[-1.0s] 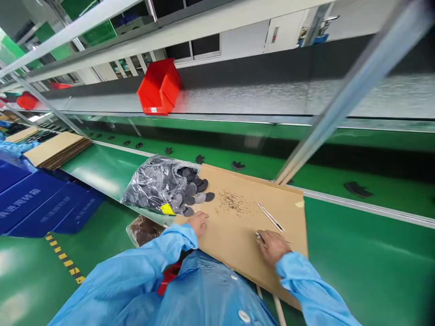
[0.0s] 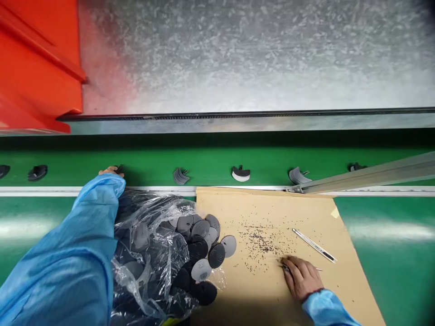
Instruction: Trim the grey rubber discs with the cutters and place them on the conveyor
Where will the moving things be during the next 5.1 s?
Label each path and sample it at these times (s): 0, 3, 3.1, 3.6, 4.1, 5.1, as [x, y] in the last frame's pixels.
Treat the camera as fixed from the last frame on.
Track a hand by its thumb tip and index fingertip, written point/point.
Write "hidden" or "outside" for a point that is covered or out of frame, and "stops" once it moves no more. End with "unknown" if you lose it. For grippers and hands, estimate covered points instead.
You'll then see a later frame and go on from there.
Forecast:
cream-handled cutters: [286, 268] [287, 272] [287, 272] [282, 267] [289, 258] [277, 243]
curved dark grey part: [119, 170] [265, 247] [268, 250] [261, 254] [267, 261] [257, 254]
curved dark grey part: [181, 176] hidden hidden hidden hidden [273, 270]
left hand: [122, 172]/[116, 172] [258, 260]/[264, 244] [258, 261]/[264, 244] [248, 260]/[258, 244] [267, 268]/[262, 249] [256, 262]/[257, 248]

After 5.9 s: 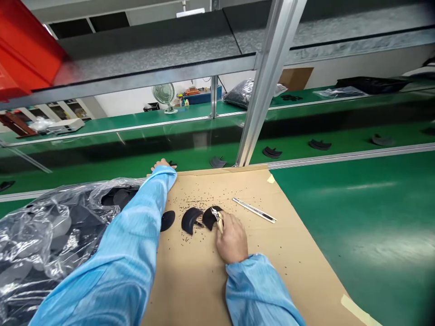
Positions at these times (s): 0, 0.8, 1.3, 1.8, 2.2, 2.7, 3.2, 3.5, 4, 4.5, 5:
cream-handled cutters: [218, 219] [192, 220] [193, 218] [194, 219] [198, 218] [188, 222] [184, 227] [183, 229] [196, 215] [171, 211] [180, 207]
curved dark grey part: [170, 165] [171, 209] [173, 210] [173, 210] [171, 206] [172, 213] [169, 219] [170, 220] [164, 200] [159, 196] [153, 198]
left hand: [177, 167]/[168, 161] [161, 215]/[164, 206] [165, 213]/[169, 202] [165, 214]/[168, 203] [167, 216]/[163, 205] [163, 212]/[164, 207] [166, 217]/[167, 210] [167, 217]/[169, 211] [154, 207]/[154, 203] [141, 205]/[137, 200] [145, 208]/[139, 207]
right hand: [223, 227]/[218, 213] [180, 222]/[182, 210] [184, 223]/[185, 210] [189, 223]/[184, 214] [190, 222]/[186, 213] [183, 229]/[179, 217] [181, 235]/[176, 222] [183, 236]/[178, 227] [189, 223]/[186, 214] [166, 218]/[163, 214] [173, 211]/[170, 206]

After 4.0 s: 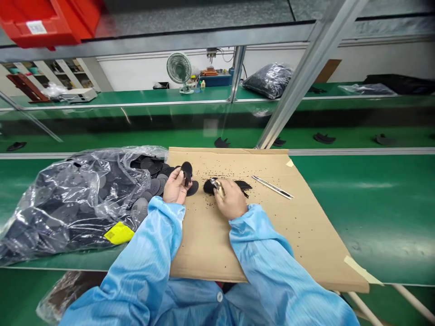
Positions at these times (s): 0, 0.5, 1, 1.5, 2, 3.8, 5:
cream-handled cutters: [218, 187] [189, 183] [201, 179] [211, 185] [213, 180] [212, 187] [213, 181]
curved dark grey part: [186, 172] [178, 169] [174, 170] [189, 181] [191, 181] [161, 146] [134, 139]
curved dark grey part: [222, 143] [222, 143] [222, 143] [222, 143] [222, 143] [222, 143] [187, 174]
grey rubber disc: [192, 187] [193, 185] [193, 182] [199, 180] [200, 181] [166, 148] [135, 140]
left hand: [187, 172]/[184, 170] [172, 170]/[167, 166] [178, 173]/[170, 172] [197, 179]/[195, 175] [200, 183]/[196, 177] [166, 146]/[160, 138] [186, 166]/[185, 167]
right hand: [216, 190]/[212, 183] [191, 186]/[188, 182] [200, 180]/[196, 175] [208, 185]/[203, 177] [201, 181]/[204, 177] [204, 185]/[204, 179] [209, 181]/[208, 173]

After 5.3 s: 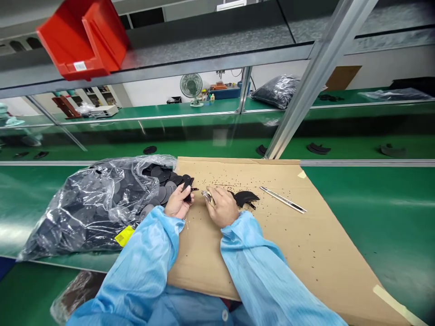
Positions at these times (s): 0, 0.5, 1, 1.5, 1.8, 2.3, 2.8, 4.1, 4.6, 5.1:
cream-handled cutters: [209, 197] [208, 197] [211, 196] [203, 202] [201, 206] [202, 207] [192, 174] [215, 197] stops
curved dark grey part: [187, 187] [189, 190] [189, 186] [188, 197] [190, 199] [192, 198] [174, 182] [187, 188] [193, 192] [195, 194]
left hand: [193, 188]/[190, 185] [194, 189]/[191, 187] [190, 187]/[187, 181] [192, 189]/[194, 185] [194, 191]/[196, 186] [194, 189]/[196, 186] [173, 182]/[169, 179] [199, 194]/[195, 183] [201, 194]/[199, 188] [202, 197]/[200, 191]
right hand: [208, 198]/[205, 189] [210, 198]/[205, 191] [210, 196]/[206, 191] [204, 205]/[199, 197] [204, 208]/[198, 203] [207, 209]/[201, 207] [190, 180]/[192, 178] [208, 199]/[207, 196] [208, 194]/[209, 193] [204, 196]/[204, 195]

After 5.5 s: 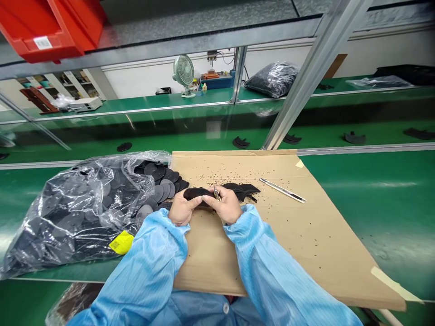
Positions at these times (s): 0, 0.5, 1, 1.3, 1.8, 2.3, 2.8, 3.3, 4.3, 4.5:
cream-handled cutters: [217, 194] [211, 199] [210, 200] [209, 200] [211, 202] [215, 205] [212, 203] hidden [206, 195] [204, 195]
curved dark grey part: [195, 194] [197, 191] [197, 192] [196, 193] [196, 193] [188, 177] [169, 161] [152, 147] stops
curved dark grey part: [241, 143] [241, 143] [241, 143] [241, 143] [241, 143] [241, 143] [241, 143] [262, 135] [177, 185] [176, 185]
grey rubber disc: [203, 195] [198, 193] [198, 194] [196, 195] [196, 195] [191, 181] [171, 163] [153, 148] stops
left hand: [203, 197]/[202, 193] [198, 189]/[199, 189] [199, 190]/[203, 190] [198, 191]/[200, 195] [199, 192]/[202, 197] [196, 176]/[189, 170] [179, 144]/[172, 134] [238, 147]/[230, 139] [184, 182]/[181, 184] [186, 184]/[182, 186]
right hand: [203, 196]/[207, 195] [204, 197]/[198, 192] [204, 197]/[197, 194] [204, 197]/[197, 194] [205, 198]/[197, 195] [204, 197]/[210, 188] [204, 199]/[209, 190] unknown

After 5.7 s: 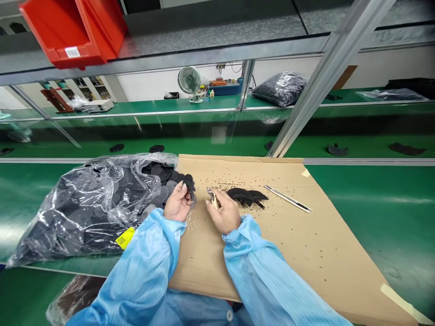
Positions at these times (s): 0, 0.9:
cream-handled cutters: [213, 198] [202, 207]
curved dark grey part: [188, 185] [191, 198]
left hand: [189, 186]/[186, 181] [195, 189]/[195, 187]
right hand: [209, 201]/[206, 191] [204, 210]/[199, 201]

